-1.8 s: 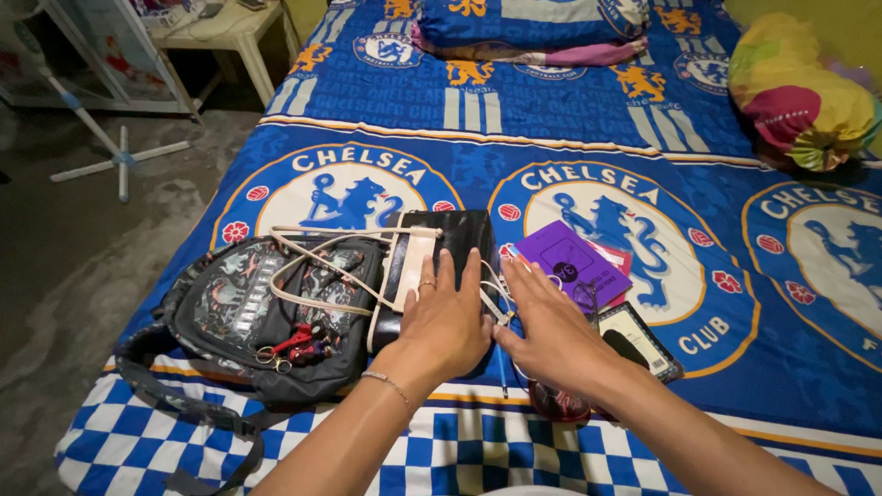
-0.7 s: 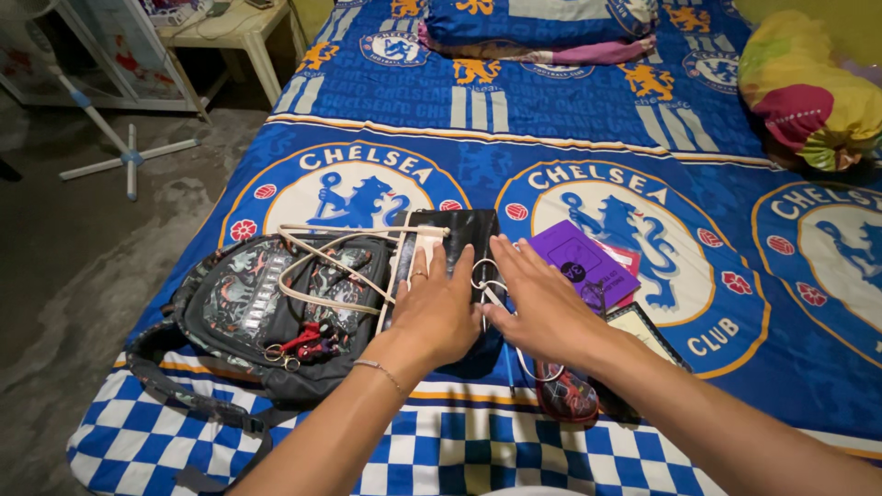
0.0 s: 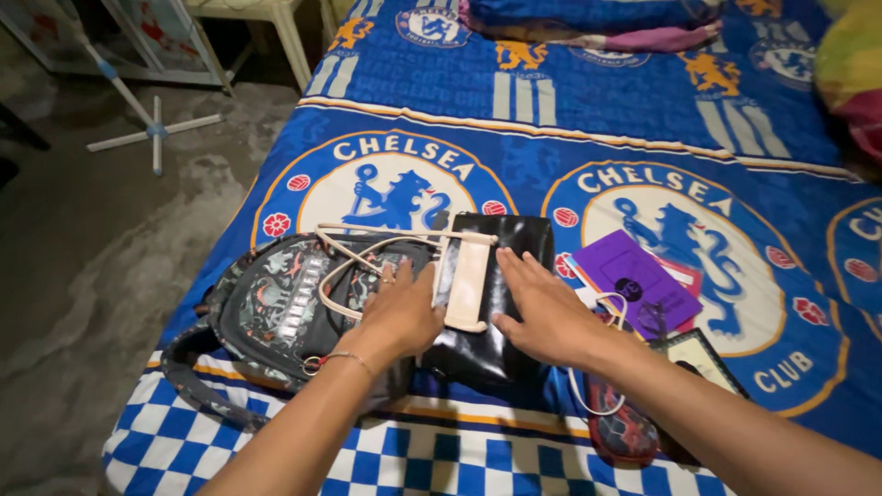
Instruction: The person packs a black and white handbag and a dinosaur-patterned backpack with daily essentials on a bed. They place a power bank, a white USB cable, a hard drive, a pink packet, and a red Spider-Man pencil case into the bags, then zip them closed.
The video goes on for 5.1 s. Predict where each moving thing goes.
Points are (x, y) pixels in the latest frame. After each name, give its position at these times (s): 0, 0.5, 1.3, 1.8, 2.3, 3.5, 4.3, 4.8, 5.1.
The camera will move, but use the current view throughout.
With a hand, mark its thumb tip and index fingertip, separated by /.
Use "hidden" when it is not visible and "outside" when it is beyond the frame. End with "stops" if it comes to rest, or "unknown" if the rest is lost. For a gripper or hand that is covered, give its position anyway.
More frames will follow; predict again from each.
black and white handbag: (485, 296) (485, 296) (478, 289) (491, 290) (518, 306) (497, 307) (508, 301) (518, 308) (526, 308)
left hand: (440, 313)/(427, 264) (402, 296)/(393, 299) (401, 269)/(411, 276) (474, 250)/(484, 261) (466, 291)/(446, 289) (476, 307)/(472, 292) (485, 298)/(487, 260) (496, 289)/(498, 257) (501, 294)/(501, 261)
right hand: (495, 320)/(503, 250) (446, 316)/(449, 262) (452, 323)/(464, 273) (461, 303)/(483, 271) (554, 279)/(545, 296) (555, 290)/(582, 294) (537, 313)/(542, 298) (523, 264)/(510, 227) (516, 261)/(515, 242)

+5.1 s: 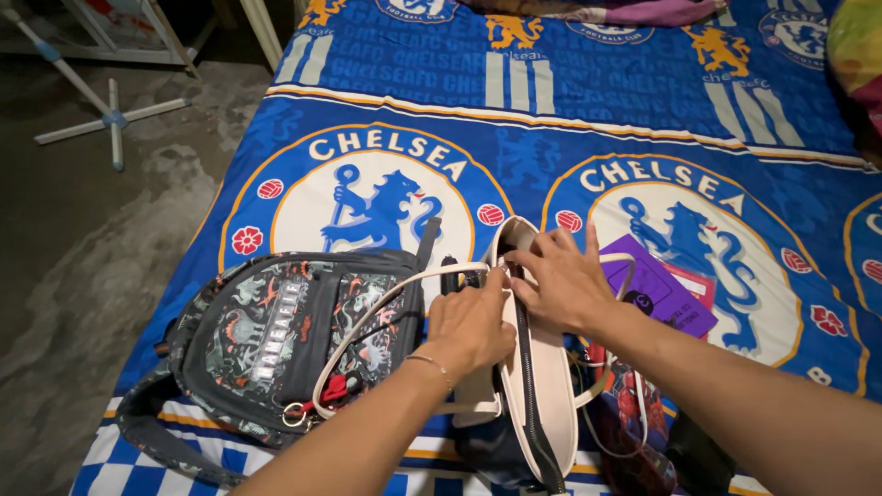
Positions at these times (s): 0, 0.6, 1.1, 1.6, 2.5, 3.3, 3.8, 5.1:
black and white handbag: (531, 358) (531, 351) (523, 351) (516, 351) (500, 361) (506, 341) (505, 343) (521, 347)
left hand: (498, 328)/(497, 286) (500, 324)/(497, 285) (497, 323)/(491, 282) (489, 324)/(491, 296) (501, 333)/(473, 279) (455, 360)/(462, 280) (453, 367)/(471, 289) (501, 345)/(494, 295)
right hand: (514, 286)/(512, 260) (523, 263)/(530, 256) (507, 260)/(512, 252) (520, 271)/(518, 267) (526, 482)/(537, 477) (556, 371)/(549, 330) (528, 361)/(541, 339) (527, 340)/(560, 286)

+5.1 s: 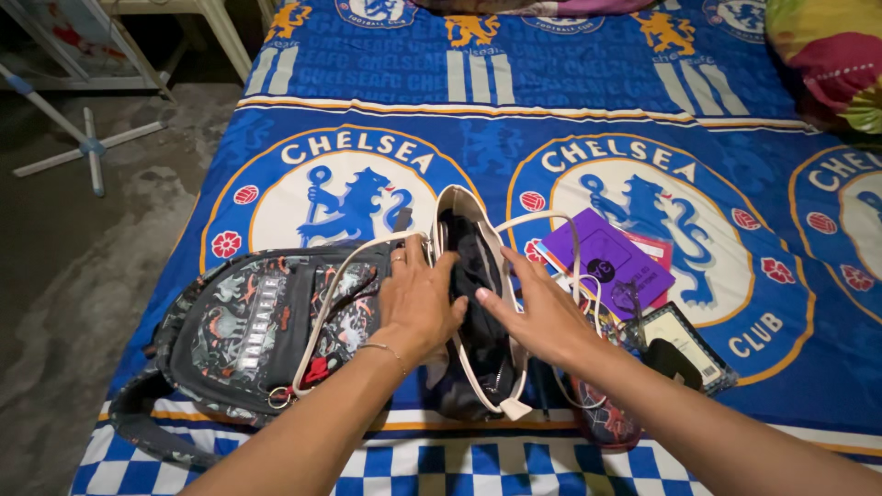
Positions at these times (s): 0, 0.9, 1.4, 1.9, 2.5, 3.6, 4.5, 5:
black and white handbag: (477, 303) (491, 289) (491, 289) (491, 289) (491, 289) (456, 308) (464, 308) (471, 302)
black wallet-like case: (671, 369) (658, 370) (665, 380) (696, 309) (644, 310) (487, 304) (454, 293) (441, 289)
left hand: (460, 305)/(450, 260) (589, 296)/(612, 254) (626, 335)/(645, 308) (662, 308)/(612, 292) (596, 283)/(579, 261) (415, 326)/(410, 278) (405, 347)/(407, 289) (412, 339)/(413, 276)
right hand: (480, 295)/(509, 246) (634, 355)/(670, 344) (632, 375)/(676, 390) (649, 342)/(651, 313) (621, 307)/(613, 293) (478, 293)/(510, 291) (456, 322)/(457, 272) (452, 315)/(451, 267)

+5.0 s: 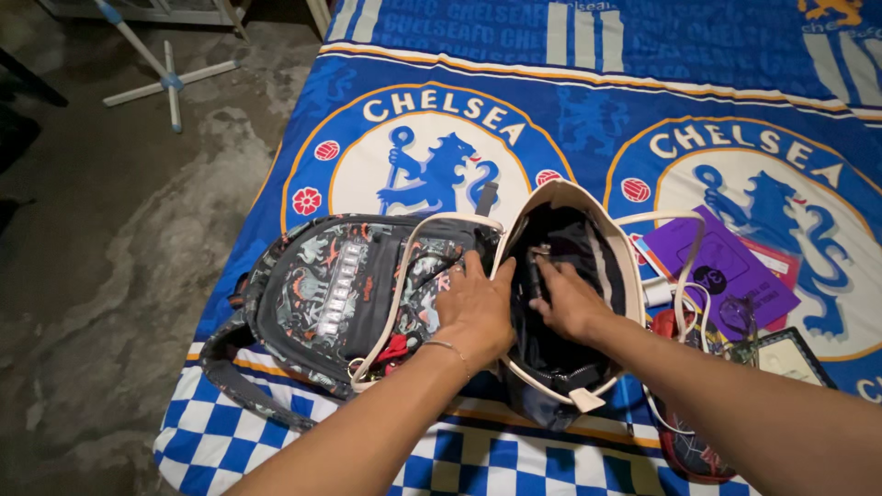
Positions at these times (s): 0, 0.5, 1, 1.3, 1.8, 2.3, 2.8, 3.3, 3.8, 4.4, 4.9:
black and white handbag: (568, 300) (564, 301) (550, 324) (562, 336) (573, 352) (569, 315) (569, 315) (597, 341) (570, 339) (577, 356) (560, 352)
black wallet-like case: (540, 282) (528, 289) (524, 305) hidden hidden hidden hidden hidden hidden (530, 322) (530, 322)
dark-framed eyeglasses: (740, 327) (740, 327) (740, 327) (740, 327) (740, 327) (722, 321) (755, 325) (735, 288) (558, 341) (567, 395) hidden
left hand: (499, 330)/(507, 262) (500, 336)/(507, 257) (495, 351)/(516, 282) (545, 338)/(559, 258) (639, 318)/(646, 246) (765, 348)/(783, 320) (755, 342)/(767, 326) (604, 291)/(596, 257) (516, 322)/(500, 276) (506, 331)/(503, 287) (489, 330)/(486, 283)
right hand: (535, 305)/(540, 253) (529, 341)/(515, 288) (522, 347)/(527, 322) (570, 293)/(565, 280) (720, 345)/(733, 329) (709, 364)/(692, 347) (736, 343)/(740, 341) (717, 293)/(711, 293) (570, 330)/(553, 298) (547, 358)/(549, 369) (504, 409)/(516, 406)

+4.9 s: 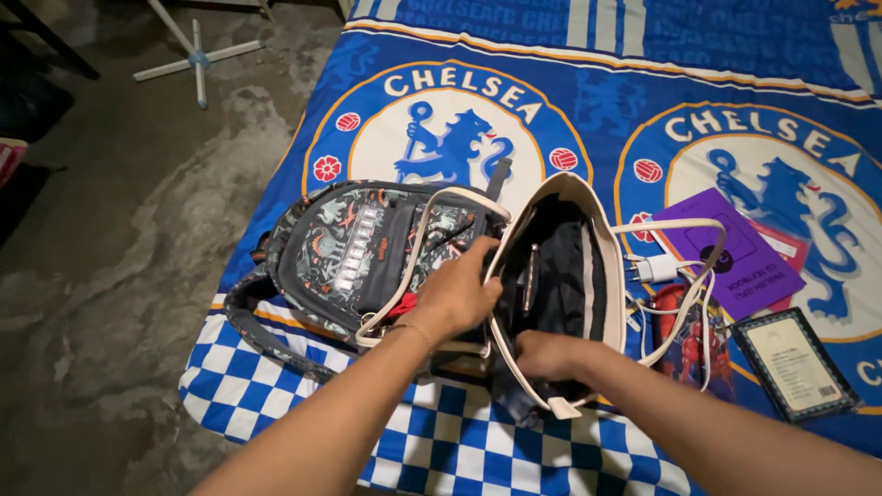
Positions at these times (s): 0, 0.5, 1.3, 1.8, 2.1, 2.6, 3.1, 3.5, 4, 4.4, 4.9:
black and white handbag: (560, 292) (594, 303) (767, 328) (867, 340) stops
white USB cable with charger: (673, 285) (673, 285) (694, 300) (826, 270) (811, 264) outside (845, 247) (847, 258) outside outside (792, 222)
left hand: (495, 284)/(495, 241) (535, 279)/(548, 231) (665, 268)/(670, 230) (813, 305)/(796, 328) (862, 245)/(839, 270) (813, 231)/(783, 267) (836, 185)/(828, 231) (852, 206)/(803, 237) (790, 166)/(727, 216) (825, 163)/(769, 209) (798, 161)/(817, 174)
right hand: (504, 368)/(517, 368) (595, 262)/(591, 250) (796, 273)/(767, 283) outside/(877, 221) outside/(861, 239) outside outside outside/(846, 201) outside (873, 226)/outside (807, 221)/(779, 237)

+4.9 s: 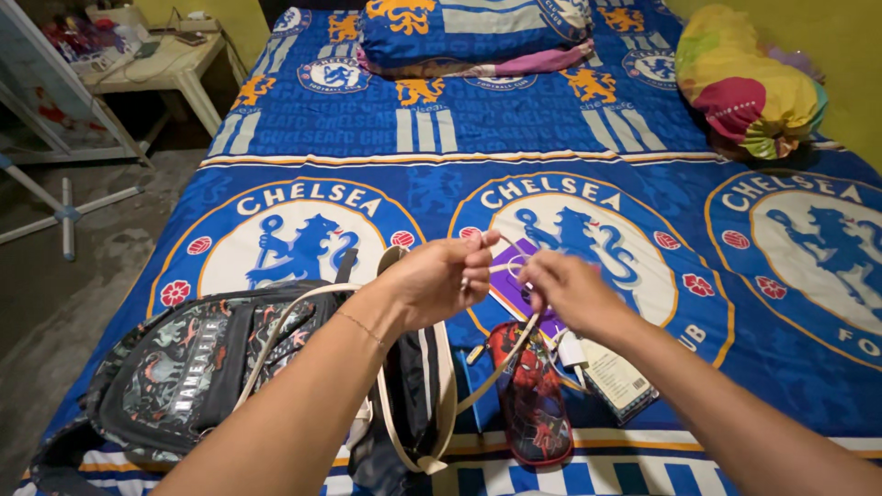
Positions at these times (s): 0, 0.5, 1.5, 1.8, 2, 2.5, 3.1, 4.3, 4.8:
white USB cable with charger: (513, 273) (503, 283) (495, 301) (510, 303) (508, 299) (513, 298) (481, 313) (513, 310) (500, 285)
left hand: (481, 232)/(497, 237) (493, 273)/(502, 268) (488, 271)/(491, 289) (507, 283)/(511, 307) (500, 281)/(512, 301) (497, 274)/(506, 301) (465, 234)/(478, 269) (515, 278)/(507, 315) (472, 220)/(495, 244)
right hand: (523, 269)/(518, 285) (491, 308)/(502, 324) (497, 317)/(500, 323) (509, 292)/(511, 285) (516, 277)/(513, 264) (524, 277)/(513, 279) (495, 340)/(492, 350) (516, 278)/(519, 287) (505, 339)/(497, 341)

